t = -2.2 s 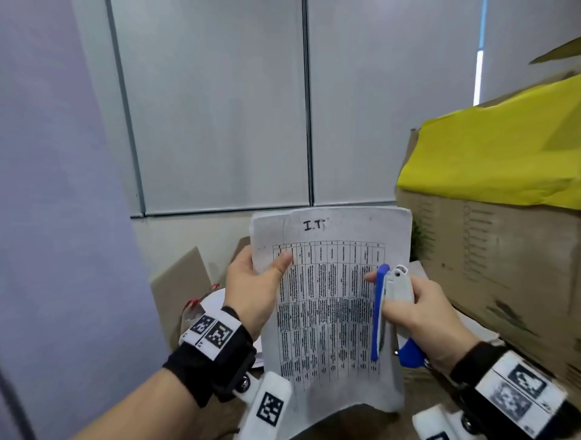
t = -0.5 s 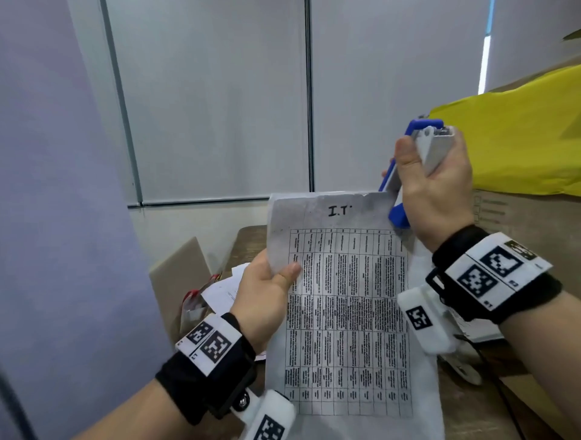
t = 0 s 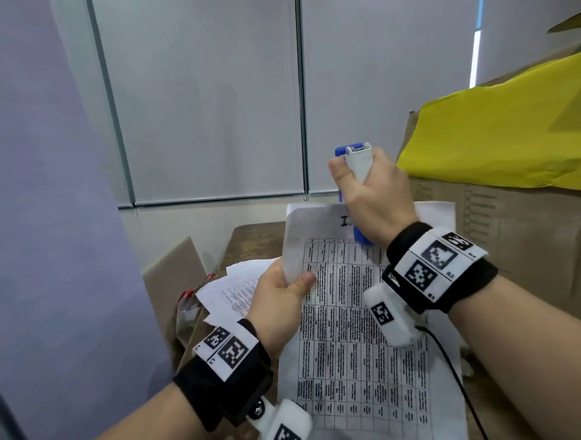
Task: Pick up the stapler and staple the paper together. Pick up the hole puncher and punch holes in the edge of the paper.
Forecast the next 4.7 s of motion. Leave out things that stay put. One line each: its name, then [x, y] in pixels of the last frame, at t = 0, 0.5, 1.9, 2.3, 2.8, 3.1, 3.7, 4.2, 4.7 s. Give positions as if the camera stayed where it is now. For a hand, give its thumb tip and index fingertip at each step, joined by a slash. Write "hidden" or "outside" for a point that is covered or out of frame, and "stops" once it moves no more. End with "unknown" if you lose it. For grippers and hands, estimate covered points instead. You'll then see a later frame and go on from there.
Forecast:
blue and white stapler: [356, 177] [388, 231] [406, 303] [378, 342] [408, 352] stops
beige metal stapler-style puncher: [454, 357] [454, 357] [454, 357] [451, 354] [447, 350] [426, 309] [346, 394] [326, 402] [273, 381]
printed paper set marked I.T.: [363, 327] [318, 347] [403, 297] stops
printed paper set with table: [231, 296] [231, 296] [279, 287] [271, 291] [298, 339] [303, 371] [330, 437] outside outside
left hand: [304, 275]/[312, 265] [271, 285]/[270, 286] [286, 344]/[287, 320] [265, 326]/[269, 332] [291, 378]/[295, 382] [311, 380]/[301, 362] outside/[290, 397] outside/[245, 380] outside/[247, 400]
right hand: [332, 155]/[344, 166] [368, 214]/[375, 214] [405, 320]/[410, 313] [375, 357]/[375, 335] [428, 335]/[438, 323] [454, 314]/[454, 295] [352, 398]/[346, 392] [304, 384]/[314, 386] [283, 373]/[280, 389]

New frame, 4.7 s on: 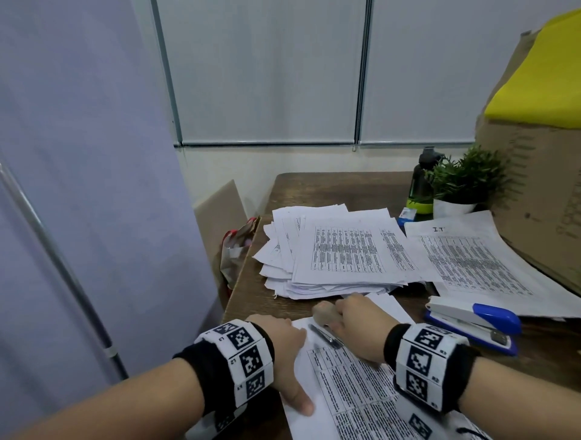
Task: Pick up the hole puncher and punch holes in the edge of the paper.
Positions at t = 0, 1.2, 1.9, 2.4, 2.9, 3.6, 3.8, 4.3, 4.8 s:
beige metal stapler-style puncher: [329, 322] [359, 318] [400, 310] [401, 326] [401, 324] [389, 314] [399, 319] [380, 305] [409, 302]
left hand: [315, 409]/[298, 334] [343, 408]/[342, 326] [349, 393]/[329, 343] [343, 317]/[339, 323] [344, 305]/[345, 314] [343, 341]/[346, 348] [345, 344]/[347, 350] [344, 340]/[344, 349] [350, 318]/[351, 325]
right hand: [339, 316]/[335, 331] [359, 310]/[368, 319] [383, 292]/[400, 316] [392, 314]/[400, 332] [386, 316]/[396, 321] [380, 309]/[394, 320] [379, 309]/[405, 322] [377, 298]/[385, 309] [393, 295]/[404, 313]

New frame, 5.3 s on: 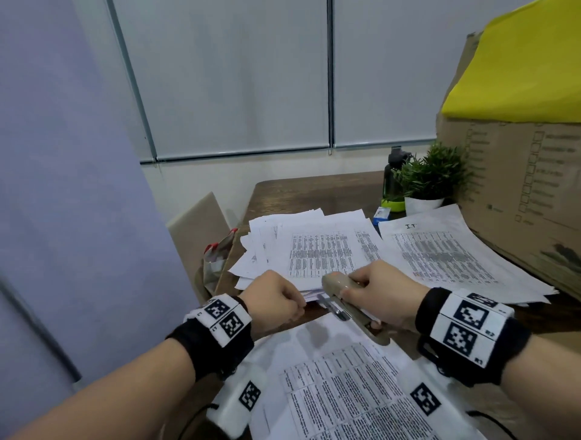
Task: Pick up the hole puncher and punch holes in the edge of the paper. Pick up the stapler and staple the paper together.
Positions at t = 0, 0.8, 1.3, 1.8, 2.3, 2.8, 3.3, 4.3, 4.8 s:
blue and white stapler: [447, 307] [447, 307] [447, 307] [447, 307] [420, 306] [457, 220] [426, 248] [408, 233] [412, 214]
beige metal stapler-style puncher: [350, 303] [155, 360] [259, 359] [443, 347] [487, 352] stops
printed paper set with table: [340, 390] [340, 390] [340, 390] [344, 409] [366, 383] [367, 345] [343, 282] [341, 243] [328, 256]
left hand: [295, 306]/[303, 315] [159, 377]/[157, 375] [164, 359]/[180, 350] [266, 346]/[240, 348] [295, 327]/[291, 306] [290, 277]/[277, 249] [250, 210]/[253, 213] [281, 177]/[269, 171] [257, 181]/[255, 168]
right hand: [340, 284]/[351, 304] [163, 354]/[173, 348] [238, 342]/[257, 363] [438, 348]/[429, 343] [444, 299]/[444, 280] [443, 229]/[438, 212] [422, 261]/[393, 244] [398, 250]/[378, 223] [399, 226]/[384, 209]

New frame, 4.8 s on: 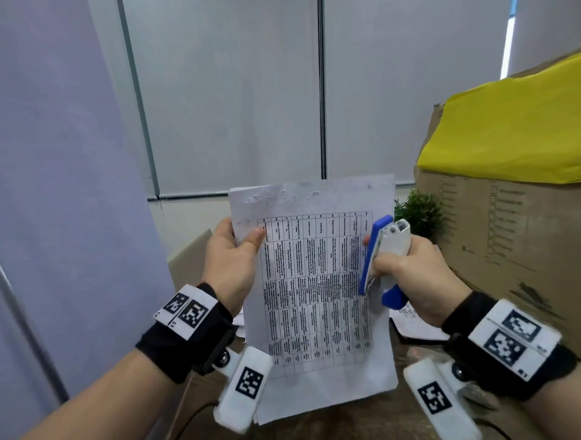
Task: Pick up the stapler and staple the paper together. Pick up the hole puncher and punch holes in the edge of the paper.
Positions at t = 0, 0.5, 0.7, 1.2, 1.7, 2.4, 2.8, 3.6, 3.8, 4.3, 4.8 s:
blue and white stapler: [386, 257] [370, 273] [405, 225] [374, 165] [367, 174] [430, 260] [426, 258] [388, 342] [384, 335] stops
beige metal stapler-style puncher: [436, 361] [436, 361] [436, 361] [436, 361] [436, 361] [436, 361] [436, 361] [436, 361] [436, 361] [422, 326] [313, 382]
printed paper set with table: [315, 292] [307, 285] [303, 297] [352, 303] [343, 326] [397, 292] [429, 301] [418, 301] stops
printed paper set with table: [311, 292] [311, 292] [311, 292] [311, 292] [311, 292] [311, 292] [315, 290] [302, 313] [316, 352] [347, 428] [313, 416]
left hand: [258, 228]/[257, 218] [255, 238]/[252, 236] [255, 233]/[243, 224] [291, 243]/[297, 233] [287, 255]/[290, 251] [305, 269]/[300, 274] [316, 325]/[311, 311] [294, 301]/[288, 312] [316, 370]/[304, 378] outside/[328, 430] outside/[280, 383]
right hand: [375, 267]/[362, 252] [357, 284]/[346, 273] [377, 219]/[383, 219] [344, 142]/[357, 166] [346, 144]/[353, 171] [405, 254]/[425, 258] [421, 270]/[438, 272] [377, 310]/[382, 319] [408, 345]/[407, 324] [417, 296]/[434, 307] [320, 356]/[328, 372]

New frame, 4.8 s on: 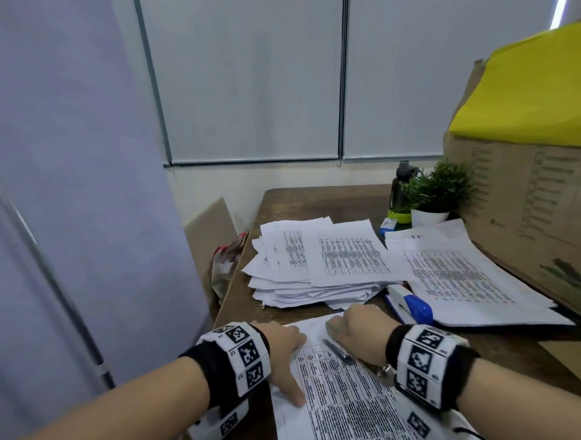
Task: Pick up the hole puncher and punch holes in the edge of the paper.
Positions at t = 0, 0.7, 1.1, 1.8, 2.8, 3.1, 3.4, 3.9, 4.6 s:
beige metal stapler-style puncher: [343, 343] [322, 327] [314, 323] [307, 299] [352, 324] [346, 322] [338, 316] [376, 312] [373, 321]
left hand: [302, 402]/[299, 344] [301, 402]/[307, 335] [305, 404]/[297, 346] [303, 399]/[306, 344] [312, 385]/[322, 339] [311, 388]/[315, 348] [308, 378]/[316, 345] [335, 377]/[330, 335] [350, 392]/[346, 331]
right hand: [340, 321]/[348, 336] [322, 309]/[328, 314] [310, 310]/[322, 313] [306, 292]/[321, 295] [349, 320]/[364, 319] [341, 322]/[357, 312] [335, 309]/[349, 311] [368, 303]/[388, 306] [367, 322]/[388, 315]

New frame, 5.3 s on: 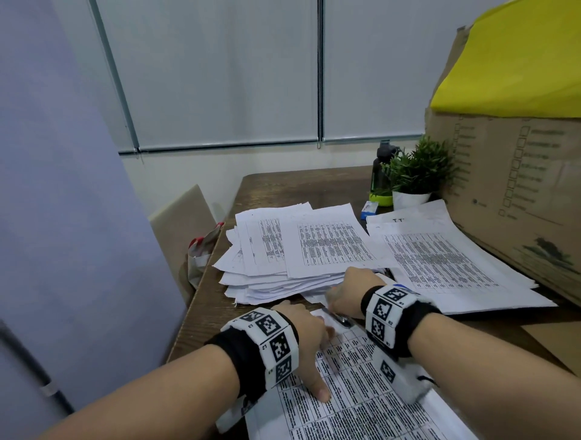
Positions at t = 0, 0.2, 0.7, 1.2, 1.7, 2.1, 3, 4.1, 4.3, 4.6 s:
beige metal stapler-style puncher: [338, 310] [337, 298] [367, 313] [362, 321] [343, 302] [229, 315] [139, 354] [209, 347] [228, 340] [297, 320]
left hand: [332, 394]/[313, 346] [331, 395]/[317, 342] [326, 328]/[330, 312] [339, 306]/[336, 313] [285, 295]/[282, 296] [190, 313]/[185, 308] [138, 364]/[141, 362] [139, 352]/[147, 348] [149, 343]/[144, 346] [142, 334]/[146, 340]
right hand: [335, 293]/[346, 299] [332, 285]/[351, 291] [360, 299]/[379, 303] [353, 302]/[369, 302] [329, 295]/[349, 306] [206, 299]/[233, 314] [127, 347]/[136, 354] [198, 341]/[208, 345] [217, 330]/[227, 339] [282, 306]/[295, 321]

